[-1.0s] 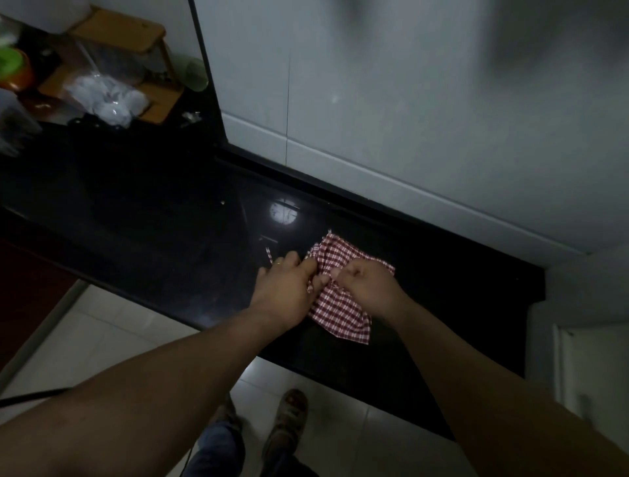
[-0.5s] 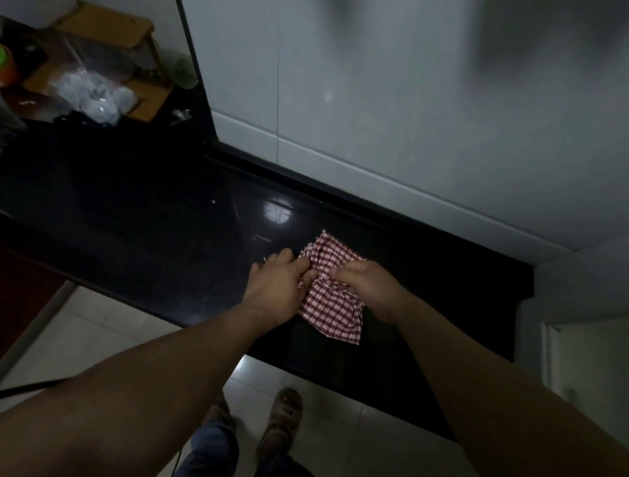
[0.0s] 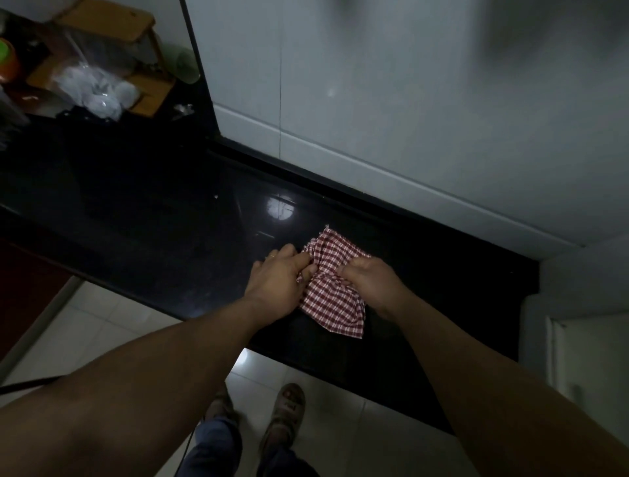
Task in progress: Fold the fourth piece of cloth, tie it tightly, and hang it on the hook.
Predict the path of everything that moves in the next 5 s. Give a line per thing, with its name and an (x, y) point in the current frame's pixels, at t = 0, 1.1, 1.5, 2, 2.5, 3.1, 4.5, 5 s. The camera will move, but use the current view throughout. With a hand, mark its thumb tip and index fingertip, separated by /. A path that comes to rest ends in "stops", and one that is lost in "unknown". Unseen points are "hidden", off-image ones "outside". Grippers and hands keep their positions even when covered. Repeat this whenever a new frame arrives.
dark red and white checkered cloth: (331, 282) (337, 287) (343, 286) (331, 281) (330, 268) (434, 243) outside hidden
left hand: (313, 266)/(310, 274) (340, 294)/(330, 245) (341, 282)/(339, 276) (337, 243)/(335, 244) (349, 208)/(338, 210) (515, 94)/(412, 137) unknown
right hand: (337, 268)/(342, 284) (343, 289)/(353, 260) (348, 279)/(345, 281) (329, 263)/(335, 206) (300, 255)/(316, 210) (447, 176)/(490, 173) unknown

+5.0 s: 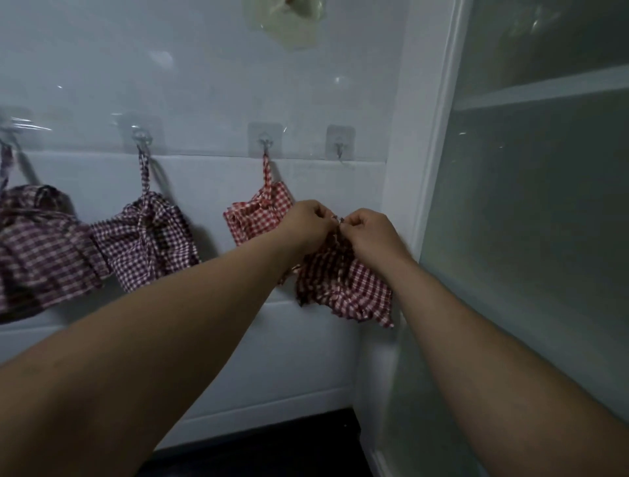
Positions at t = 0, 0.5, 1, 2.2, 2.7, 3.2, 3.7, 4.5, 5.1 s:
dark red and white checkered cloth: (341, 275) (349, 255) (349, 219) (347, 225) (342, 236) (333, 225) (330, 226) (327, 224) (334, 225)
left hand: (335, 223)/(332, 227) (344, 231)/(330, 240) (339, 171)/(340, 176) (333, 164)/(328, 175) (333, 200)/(308, 213) (315, 197)/(310, 185) (317, 224)/(309, 220) (240, 257)/(262, 210) (200, 293)/(222, 263)
right hand: (342, 223)/(340, 228) (366, 197)/(366, 202) (349, 161)/(349, 166) (342, 165)/(343, 171) (356, 198)/(352, 207) (344, 202)/(358, 206) (343, 216)/(346, 208) (302, 233)/(313, 233) (314, 258)/(331, 258)

